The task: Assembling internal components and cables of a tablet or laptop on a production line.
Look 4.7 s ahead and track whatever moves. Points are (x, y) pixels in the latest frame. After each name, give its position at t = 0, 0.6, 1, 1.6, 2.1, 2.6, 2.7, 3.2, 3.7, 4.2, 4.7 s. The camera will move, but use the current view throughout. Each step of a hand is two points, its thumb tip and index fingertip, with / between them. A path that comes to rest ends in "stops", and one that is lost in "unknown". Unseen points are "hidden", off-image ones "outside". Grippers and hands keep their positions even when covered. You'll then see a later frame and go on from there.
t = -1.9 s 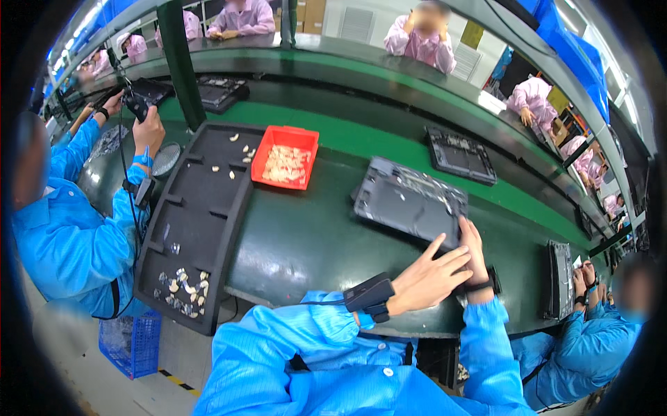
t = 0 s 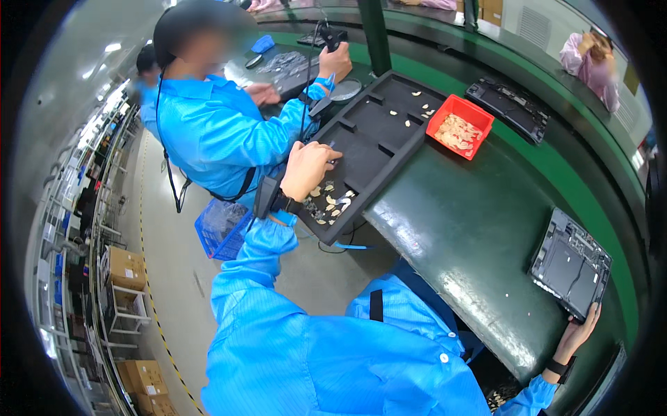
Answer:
black flex cable with small board: (329, 152) (533, 213) (555, 242) (546, 247) (546, 244) (556, 242) (551, 240) (546, 243) (543, 244) (537, 236) (539, 232)
left hand: (329, 169)/(335, 159) (505, 232)/(519, 230) (536, 249)/(545, 247) (542, 246)/(550, 238) (542, 230)/(543, 228) (510, 153)/(513, 137) (535, 209)/(545, 200) (541, 243)/(550, 237) (539, 242)/(545, 235) (485, 120)/(484, 107) (541, 234)/(530, 231)
right hand: (596, 307)/(598, 298) (573, 263)/(555, 252) (556, 243)/(556, 227) (543, 250)/(544, 245) (542, 252)/(543, 246) (552, 245)/(553, 231) (549, 246)/(549, 233) (539, 251)/(539, 239) (539, 252)/(539, 239) (539, 252)/(539, 239) (539, 251)/(544, 235)

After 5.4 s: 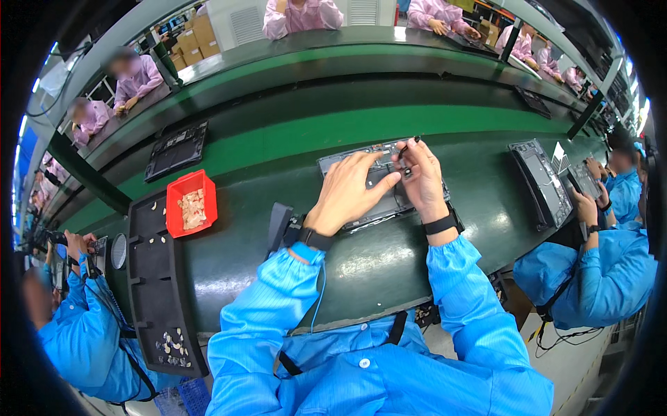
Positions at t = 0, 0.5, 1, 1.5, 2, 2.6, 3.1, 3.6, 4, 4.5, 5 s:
open gray laptop chassis: (384, 185) (375, 236) (370, 266) (366, 278) (363, 279) (359, 277) (359, 277) (354, 285) (356, 285) (379, 278) (380, 277)
black flex cable with small board: (406, 154) (441, 192) (411, 220) (414, 244) (413, 244) (411, 243) (410, 242) (407, 244) (419, 243) (423, 251) (425, 250)
left hand: (391, 179)/(375, 156) (381, 228)/(358, 185) (389, 250)/(390, 220) (391, 269)/(393, 237) (391, 267)/(391, 229) (390, 266)/(391, 230) (387, 263)/(389, 247) (388, 262)/(391, 245) (415, 257)/(414, 240) (418, 261)/(418, 252) (422, 259)/(421, 252)
right hand: (411, 144)/(405, 140) (438, 190)/(435, 179) (410, 214)/(411, 213) (406, 237)/(408, 238) (404, 238)/(407, 240) (404, 239)/(404, 239) (402, 239)/(403, 240) (406, 235)/(407, 235) (427, 231)/(423, 228) (452, 229)/(450, 226) (451, 227)/(449, 225)

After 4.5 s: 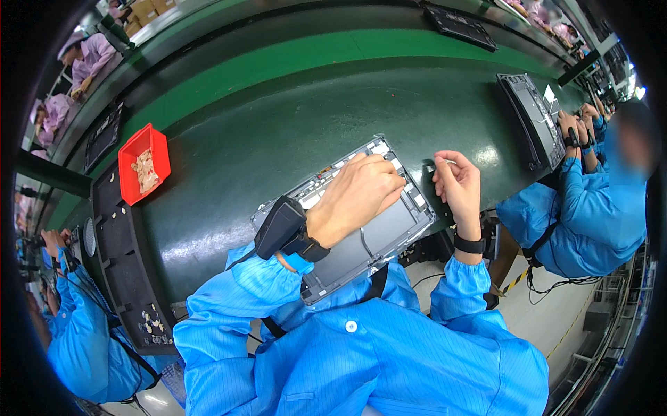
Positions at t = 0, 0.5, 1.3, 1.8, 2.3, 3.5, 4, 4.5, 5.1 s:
open gray laptop chassis: (348, 218) (348, 218) (339, 178) (216, 66) stops
open gray laptop chassis: (460, 26) (460, 26) (460, 26) (460, 26) (449, 23) (434, 18) (428, 54) (393, 172) (391, 133)
left hand: (399, 195)/(398, 184) (404, 193)/(402, 184) (385, 221)/(407, 195) (372, 186)/(374, 163) (370, 177)/(375, 170) (370, 172)/(374, 166) (372, 171)/(375, 162) (335, 184)/(317, 139) outside
right hand: (437, 159)/(434, 156) (436, 158)/(433, 155) (419, 150)/(417, 158) (312, 36)/(311, 34) (441, 30)/(454, 50) (440, 22)/(438, 22) (448, 60)/(445, 63) (374, 253)/(354, 247) (411, 183)/(405, 185)

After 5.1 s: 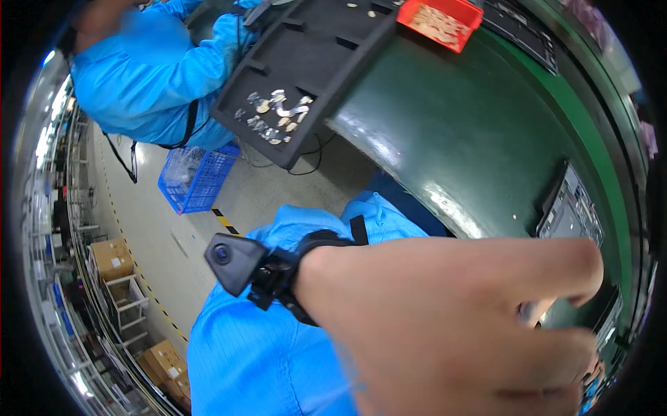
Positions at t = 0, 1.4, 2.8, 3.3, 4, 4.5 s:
black flex cable with small board: hidden (295, 47) (535, 157) (534, 148) (538, 153) (527, 154)
left hand: (453, 359)/(469, 366) (299, 54)/(295, 56) (542, 139)/(544, 131) (527, 98)/(526, 100) (537, 152)/(547, 142) (531, 150)/(534, 150)
right hand: (547, 263)/(542, 259) (531, 248)/(528, 243) (538, 158)/(537, 139) (541, 159)/(536, 144) (530, 158)/(524, 144) (525, 162)/(519, 149)

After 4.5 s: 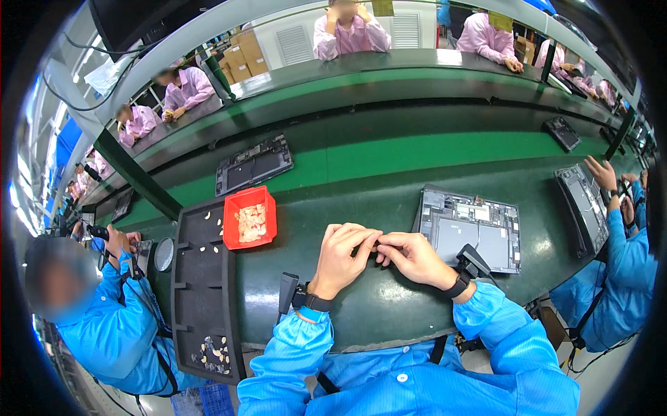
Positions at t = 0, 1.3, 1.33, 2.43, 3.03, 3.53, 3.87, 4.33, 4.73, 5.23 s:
open gray laptop chassis: (469, 229) (469, 229) (469, 229) (469, 229) (469, 229) (469, 229) (461, 240) (461, 279) (458, 296) (457, 296)
black flex cable with small board: (376, 242) (375, 242) (375, 243) (366, 235) (387, 236) (512, 202) (522, 205) (535, 209) (504, 260) (496, 257)
left hand: (374, 239)/(377, 235) (371, 238)/(372, 234) (369, 238)/(371, 234) (381, 242)/(371, 252) (382, 246)/(381, 253) (454, 190)/(454, 171) (450, 217)/(441, 200) (449, 252)/(424, 242) (471, 265)/(478, 253) (464, 269)/(474, 259)
right hand: (381, 248)/(370, 244) (382, 249)/(371, 241) (382, 250)/(371, 242) (381, 245)/(371, 235) (389, 223)/(379, 224) (517, 193)/(512, 191) (511, 189)/(507, 187) (533, 196)/(530, 193) (502, 248)/(500, 248) (487, 250)/(486, 253)

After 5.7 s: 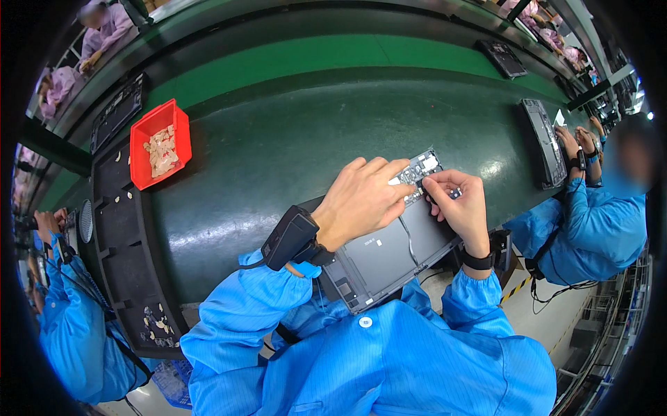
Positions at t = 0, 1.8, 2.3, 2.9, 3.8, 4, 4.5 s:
black flex cable with small board: (437, 189) (437, 189) (436, 189) (435, 189) (447, 190) (445, 197) (448, 200)
left hand: (398, 201)/(410, 189) (399, 202)/(412, 188) (399, 202)/(413, 188) (398, 201)/(412, 188) (439, 203)/(441, 194) stops
right hand: (427, 181)/(425, 183) (427, 181)/(427, 184) (427, 181)/(425, 184) (425, 180)/(424, 184) (475, 167)/(467, 162) (480, 170)/(473, 164) (480, 171)/(473, 165)

